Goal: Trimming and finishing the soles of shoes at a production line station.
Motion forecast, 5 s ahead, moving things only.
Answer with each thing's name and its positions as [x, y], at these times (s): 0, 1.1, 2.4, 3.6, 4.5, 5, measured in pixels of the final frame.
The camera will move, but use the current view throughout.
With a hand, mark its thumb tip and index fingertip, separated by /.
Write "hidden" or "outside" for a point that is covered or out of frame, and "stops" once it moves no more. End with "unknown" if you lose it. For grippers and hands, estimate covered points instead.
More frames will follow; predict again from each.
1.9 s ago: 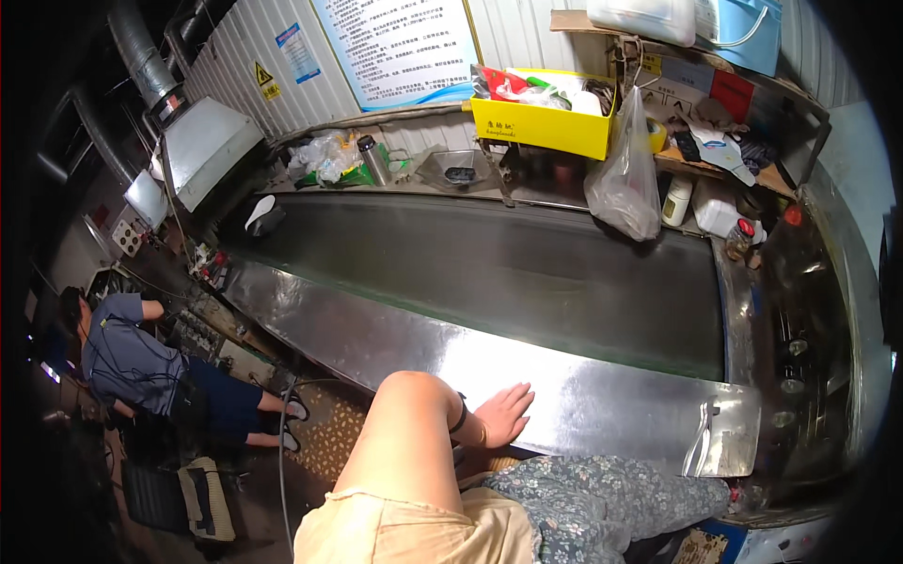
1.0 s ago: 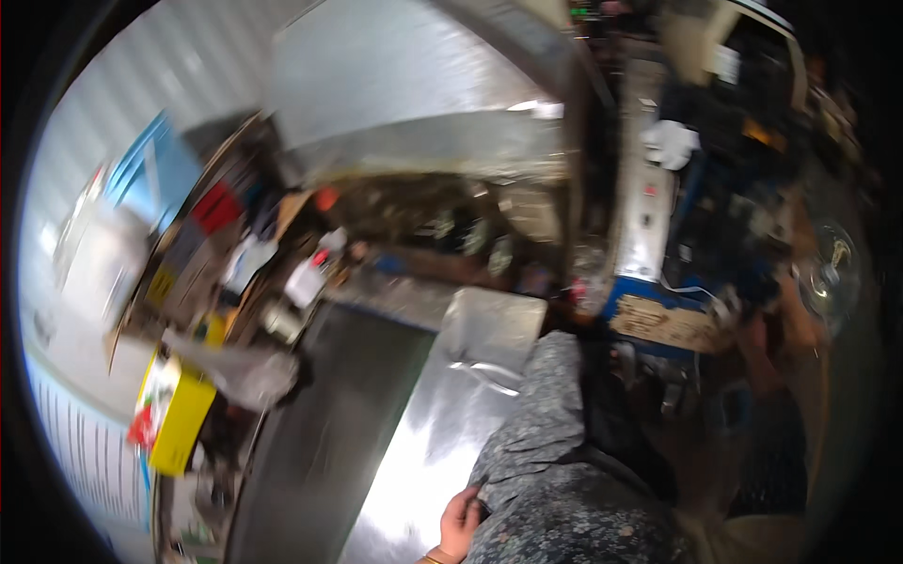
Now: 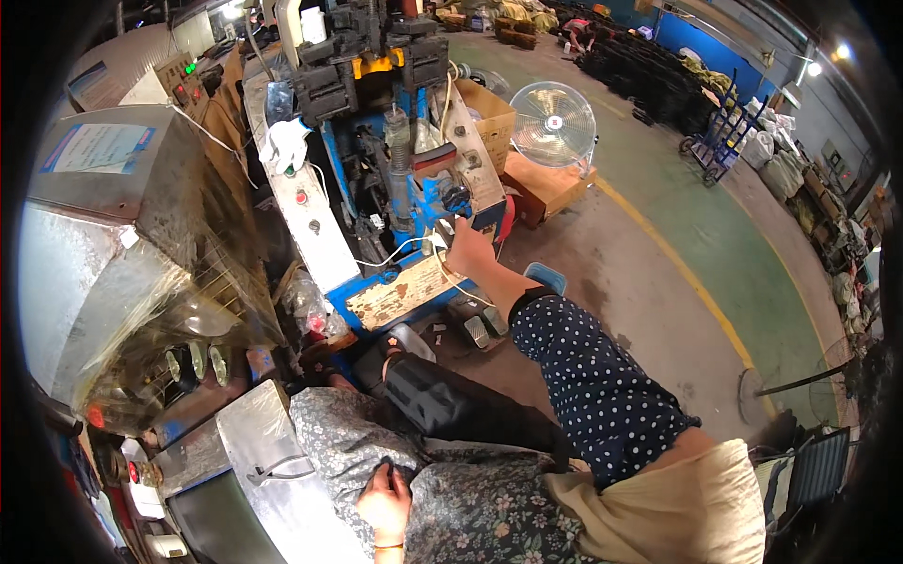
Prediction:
left hand: [396, 475]/[386, 467] [393, 474]/[384, 468] [407, 465]/[398, 461] [398, 427]/[389, 404] [416, 438]/[405, 420] [414, 437]/[408, 423]
right hand: [453, 248]/[461, 229] [453, 248]/[458, 227] [469, 216]/[470, 205] [457, 247]/[468, 222] [458, 249]/[463, 229] [454, 252]/[462, 229]

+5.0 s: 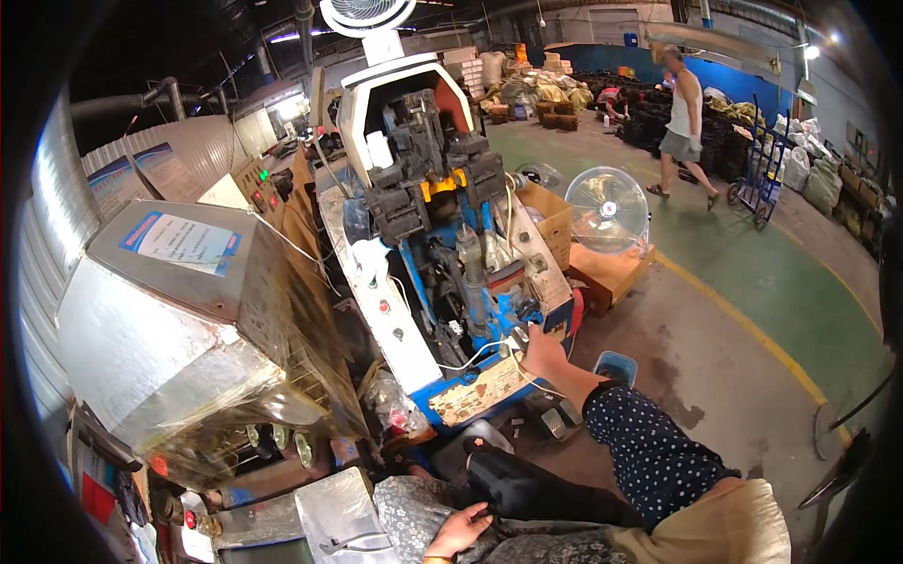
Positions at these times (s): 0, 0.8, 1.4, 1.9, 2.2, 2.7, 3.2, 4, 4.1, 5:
left hand: [490, 521]/[486, 509] outside outside outside outside outside unknown
right hand: [530, 355]/[537, 333] [534, 350]/[537, 326] [534, 349]/[537, 327] [532, 354]/[540, 329] [533, 350]/[539, 327] [540, 347]/[536, 331] [519, 340]/[517, 313] [365, 520]/[354, 502] [377, 522]/[366, 504] outside/[468, 563]

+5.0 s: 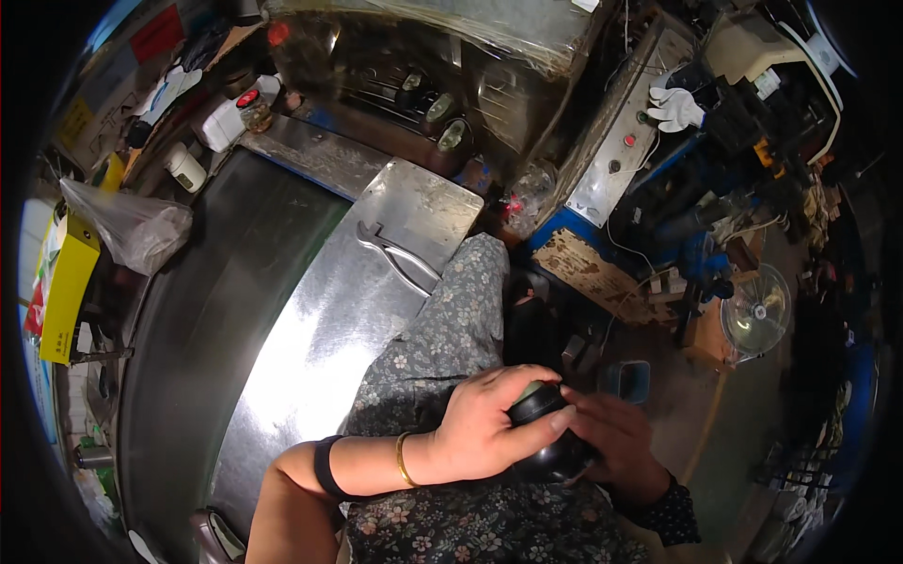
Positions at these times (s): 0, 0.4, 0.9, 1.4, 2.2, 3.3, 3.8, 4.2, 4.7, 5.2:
black leather shoe with white insole: [545, 430] [483, 382] [476, 365] [491, 372] [406, 362] [407, 393] [435, 361] [444, 375] [435, 383] [310, 421]
left hand: [559, 421]/[555, 375] [502, 319]/[499, 284] [472, 324]/[466, 295] [480, 315]/[476, 290] [419, 367]/[384, 342] [423, 314]/[419, 313] [419, 357]/[405, 370] [419, 384]/[415, 377] [428, 394]/[432, 387] [392, 401]/[347, 352]
right hand: [557, 467]/[566, 418] [502, 361]/[496, 358] [481, 348]/[478, 358] [487, 384]/[491, 352] [429, 356]/[445, 321] [446, 361]/[466, 322] [446, 360]/[473, 323] [464, 365]/[475, 328] [458, 365]/[473, 328] [401, 326]/[396, 301]

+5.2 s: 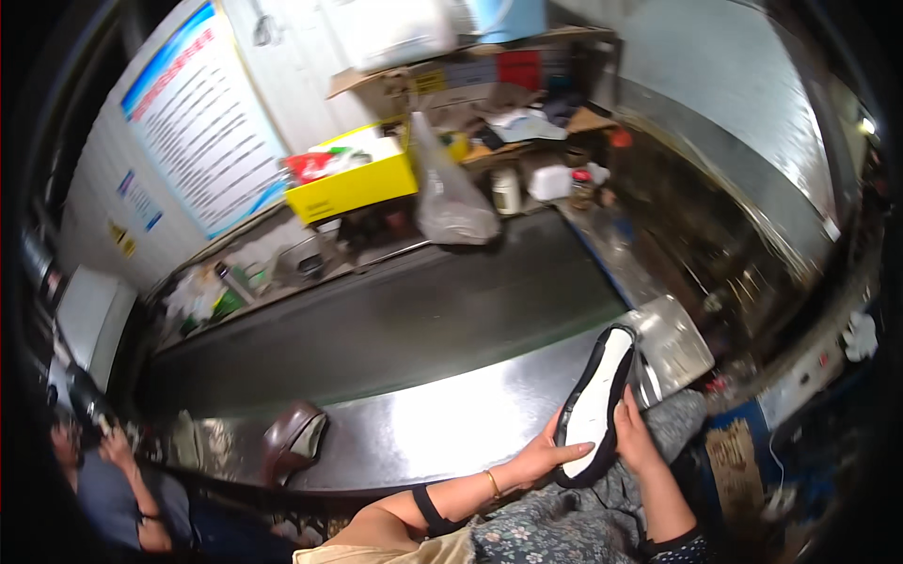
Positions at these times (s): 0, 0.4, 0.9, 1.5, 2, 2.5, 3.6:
black leather shoe with white insole: [595, 403] [555, 439] [562, 430] [560, 434] [561, 435] [545, 435] [696, 441]
metal lasting pliers: [645, 374] [641, 349] [569, 430] [544, 444] [531, 471] [583, 389] [672, 366]
left hand: [589, 446]/[573, 399] [532, 484]/[529, 433] [534, 485]/[535, 426] [534, 486]/[535, 428] [528, 487]/[533, 429] [522, 480]/[528, 433] [617, 533]/[648, 517]
right hand: [620, 405]/[621, 389] [636, 377]/[646, 364] [593, 467]/[586, 461] [572, 475]/[583, 469] [557, 493]/[570, 483] [597, 431]/[602, 428] [733, 431]/[692, 406]

